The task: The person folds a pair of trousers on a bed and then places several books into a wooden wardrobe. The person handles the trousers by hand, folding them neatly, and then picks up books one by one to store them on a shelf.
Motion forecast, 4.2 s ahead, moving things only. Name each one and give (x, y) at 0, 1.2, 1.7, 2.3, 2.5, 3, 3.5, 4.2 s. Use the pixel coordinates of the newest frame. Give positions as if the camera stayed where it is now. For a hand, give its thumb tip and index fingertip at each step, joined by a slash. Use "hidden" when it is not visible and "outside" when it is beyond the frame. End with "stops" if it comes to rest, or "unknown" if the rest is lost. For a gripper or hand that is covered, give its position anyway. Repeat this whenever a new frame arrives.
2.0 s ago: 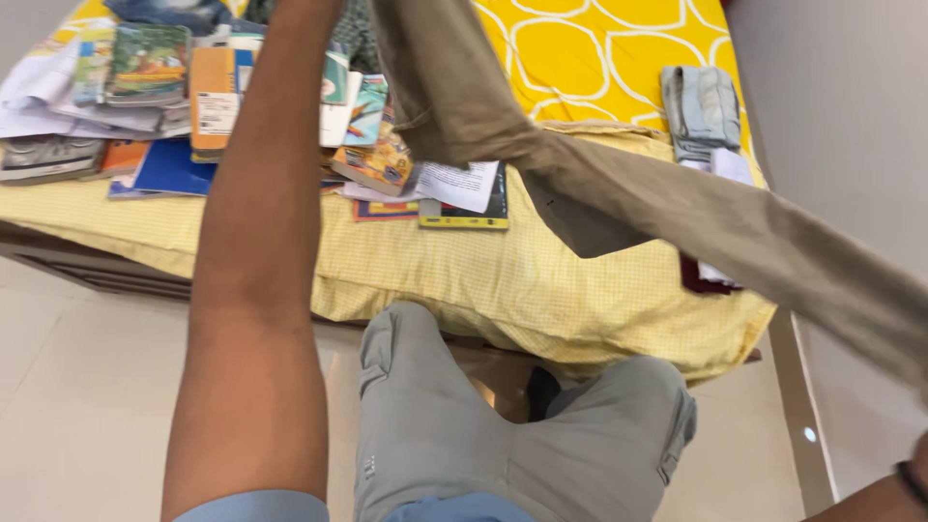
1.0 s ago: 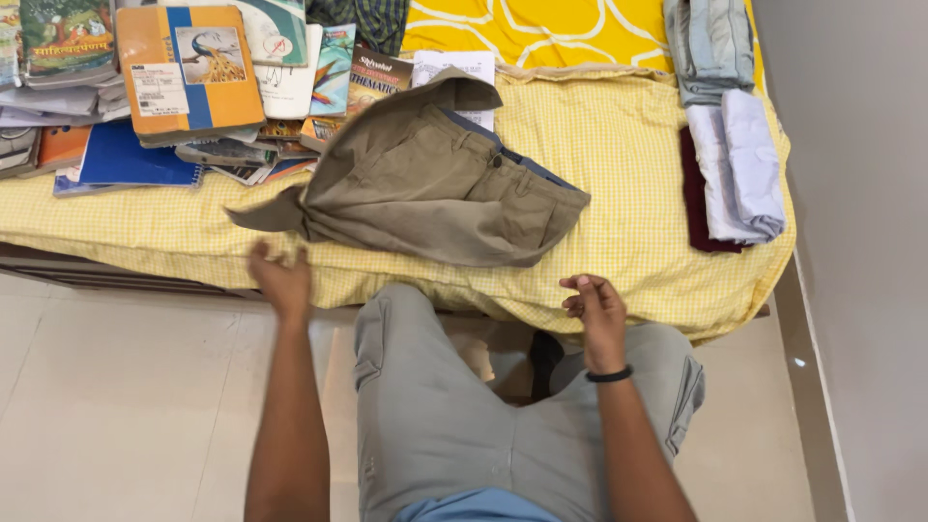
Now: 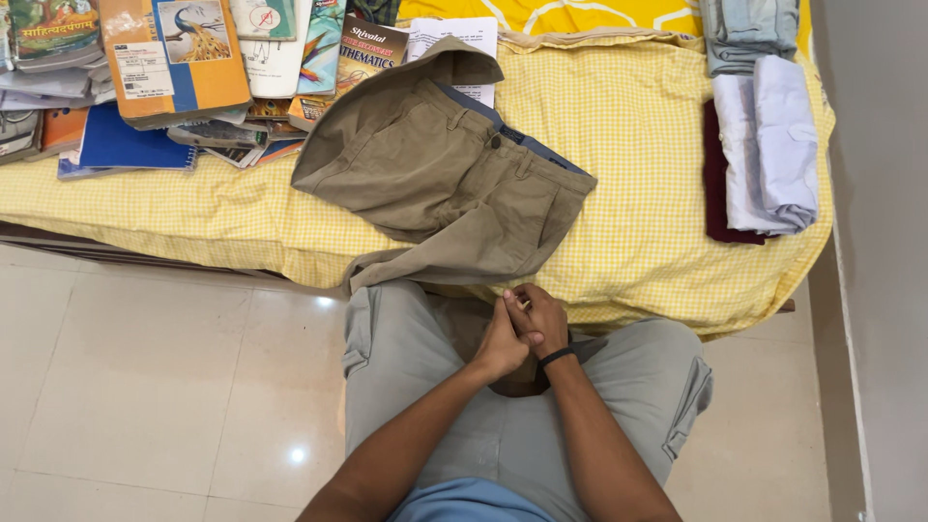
khaki trousers: (450, 188) (450, 188) (452, 176) (489, 203) (499, 238) (513, 248) (493, 231) (480, 229)
left hand: (543, 334)/(518, 294) (400, 126)/(396, 122) (406, 116)/(388, 103) (471, 165)/(469, 151) (491, 193)/(487, 179) (514, 208)/(510, 196) (556, 289)/(558, 282) (510, 298)/(511, 291)
right hand: (505, 292)/(516, 294) (562, 254)/(566, 246) (547, 263)/(560, 233) (561, 266)/(567, 253) (562, 282)/(580, 255) (566, 280)/(582, 259) (574, 276)/(587, 263) (581, 266)/(583, 276)

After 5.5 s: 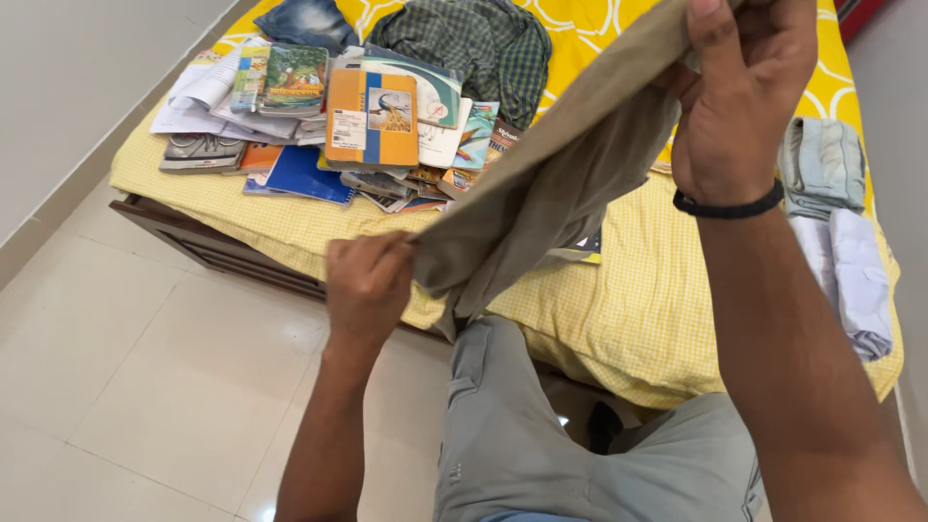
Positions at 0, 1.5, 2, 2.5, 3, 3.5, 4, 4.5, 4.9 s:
khaki trousers: (558, 167) (561, 108) (613, 123) (615, 214) (557, 273) (568, 308) (572, 272) stops
left hand: (407, 249)/(413, 247) (459, 283)/(455, 270) (504, 293)/(498, 287) (414, 299)/(429, 291) (418, 293)/(434, 284) (436, 280)/(444, 255) (476, 232)/(474, 222) (397, 355)/(384, 345) (425, 335)/(393, 327)

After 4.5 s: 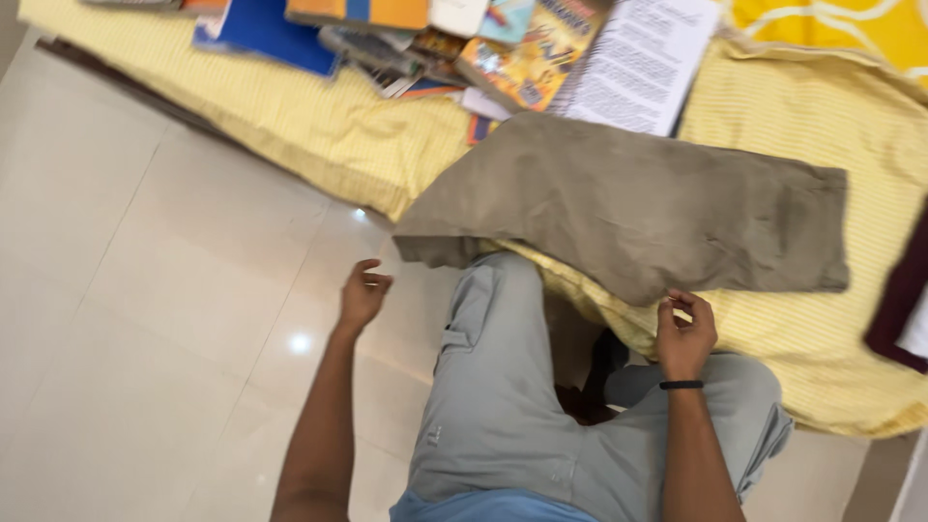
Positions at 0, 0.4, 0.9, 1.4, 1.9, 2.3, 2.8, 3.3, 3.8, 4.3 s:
khaki trousers: (624, 203) (624, 203) (612, 206) (618, 204) (619, 204) (597, 207) (600, 210) (620, 200) (591, 265) (677, 97)
left hand: (391, 276)/(378, 261) (423, 258)/(388, 243) (380, 220)/(376, 210) (460, 248)/(438, 238) (457, 244)/(441, 238) (387, 224)/(380, 209) (389, 238)/(377, 227) (380, 240)/(376, 228) (304, 214)/(302, 209) (325, 77)/(316, 46)
right hand: (667, 300)/(675, 294) (633, 288)/(636, 284) (644, 291)/(647, 287) (642, 294)/(643, 290) (664, 285)/(681, 270) (682, 286)/(706, 267) (640, 308)/(645, 283) (794, 268)/(792, 251) outside outside

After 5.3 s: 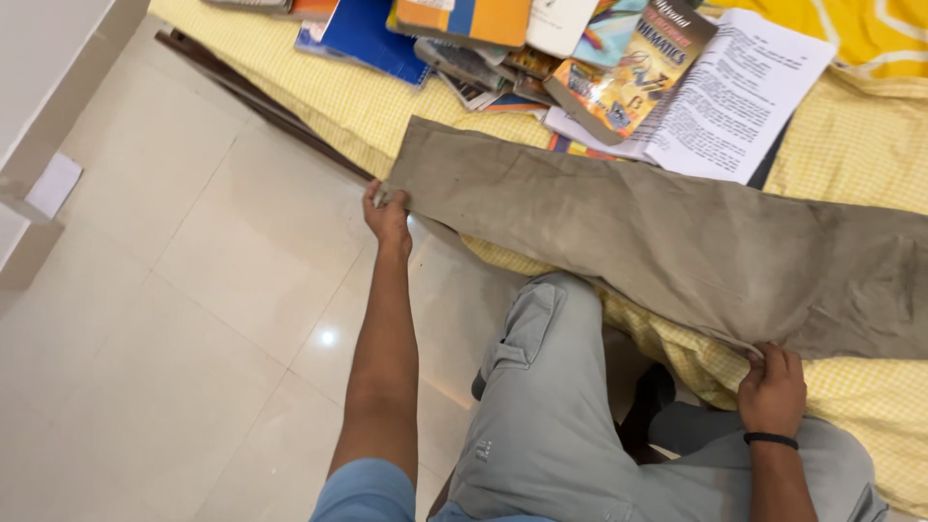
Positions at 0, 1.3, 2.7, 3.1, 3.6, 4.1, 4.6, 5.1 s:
khaki trousers: (674, 246) (666, 244) (719, 260) (719, 255) (725, 257) (790, 275) (781, 271) (777, 269)
left hand: (408, 193)/(380, 181) (408, 184)/(394, 188) (512, 204)/(490, 191) (513, 204)/(496, 203) (507, 211)/(495, 202) (742, 299)/(730, 265) (626, 246)/(603, 217) (641, 259)/(626, 224)
right hand: (755, 355)/(755, 348) (709, 360)/(726, 342) (704, 363)/(722, 345) (701, 355)/(720, 343) (723, 349)/(735, 345) (757, 334)/(762, 333) stops

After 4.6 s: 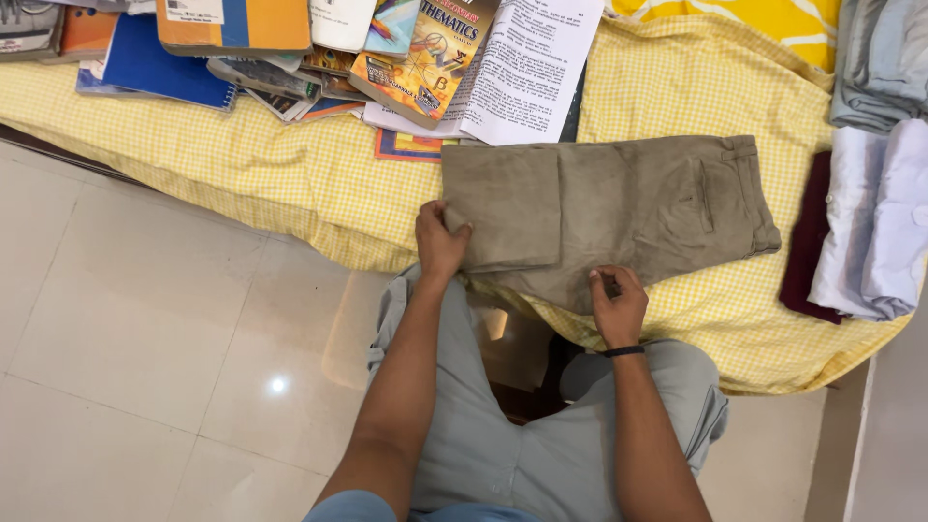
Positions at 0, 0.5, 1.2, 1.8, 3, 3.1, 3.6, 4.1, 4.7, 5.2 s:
khaki trousers: (602, 213) (600, 212) (546, 215) (569, 213) (576, 211) (574, 214) (570, 209) (557, 210) (574, 213) (546, 214)
left hand: (469, 223)/(441, 200) (482, 232)/(464, 202) (489, 239)/(464, 187) (504, 247)/(480, 221) (603, 257)/(613, 211) (602, 260)/(617, 199) (567, 276)/(594, 183) (581, 266)/(591, 176) (602, 243)/(595, 199) (449, 238)/(447, 193)
right hand: (593, 273)/(597, 272) (600, 268)/(602, 268) (614, 265)/(611, 265) (603, 266)/(611, 253) (654, 249)/(685, 245) (655, 250)/(682, 247) (649, 243)/(661, 231) (603, 257)/(616, 232) (672, 251)/(683, 245) (664, 245)/(665, 240)

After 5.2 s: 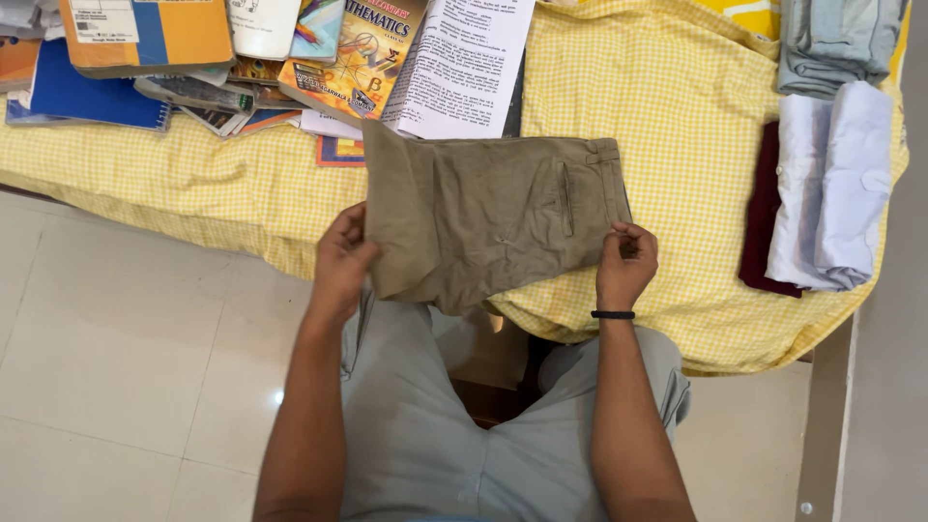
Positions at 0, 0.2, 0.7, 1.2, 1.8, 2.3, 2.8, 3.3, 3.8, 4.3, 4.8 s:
khaki trousers: (486, 210) (521, 207) (543, 205) (553, 214) (551, 210) (538, 211) (498, 206) (476, 202) (471, 212) (476, 218) (493, 249)
left hand: (383, 243)/(379, 198) (487, 231)/(482, 186) (550, 275)/(553, 247) (536, 211)/(524, 169) (545, 275)/(552, 180) (543, 254)/(540, 175) (501, 187)/(471, 144) (460, 193)/(437, 147) (515, 180)/(509, 133) (499, 187)/(483, 141) (470, 261)/(433, 233)
right hand: (613, 232)/(614, 227) (616, 228)/(613, 223) (607, 242)/(626, 213) (619, 241)/(636, 216) (612, 244)/(626, 221) (568, 259)/(586, 215) (467, 271)/(478, 238) (472, 252)/(494, 207) (468, 251)/(490, 213) (495, 232)/(526, 201) (500, 271)/(502, 246)

